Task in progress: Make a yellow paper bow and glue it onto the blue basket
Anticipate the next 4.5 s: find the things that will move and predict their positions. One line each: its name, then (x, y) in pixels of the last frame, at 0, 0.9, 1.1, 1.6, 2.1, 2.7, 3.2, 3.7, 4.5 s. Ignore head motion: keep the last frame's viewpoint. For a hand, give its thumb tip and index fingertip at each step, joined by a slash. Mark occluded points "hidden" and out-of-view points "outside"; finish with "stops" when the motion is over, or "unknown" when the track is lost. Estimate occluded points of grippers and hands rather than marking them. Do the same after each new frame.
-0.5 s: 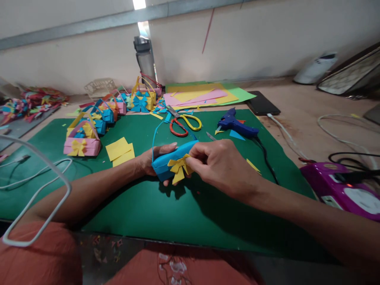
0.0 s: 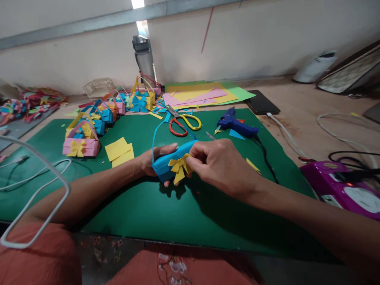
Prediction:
right hand: (191, 156)/(197, 166) (190, 155)/(192, 151) (190, 154)/(191, 151) (182, 157)/(187, 148) (183, 155)/(187, 144) (184, 150)/(185, 139) (185, 152)/(184, 135) (188, 155)/(185, 134) (189, 157)/(182, 129)

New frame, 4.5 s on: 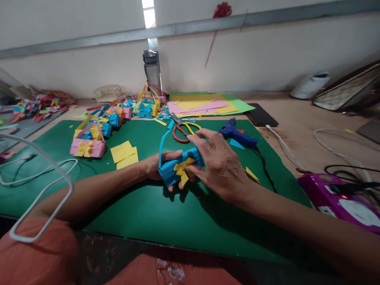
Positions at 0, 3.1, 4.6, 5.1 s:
blue paper basket with yellow bow: (180, 165) (143, 114) stops
left hand: (181, 150)/(198, 168) (185, 148)/(185, 154) (214, 157)/(216, 161) (214, 158)/(215, 164)
right hand: (192, 162)/(187, 136) (148, 100)/(150, 100) (227, 106)/(225, 104) (217, 112)/(216, 106)

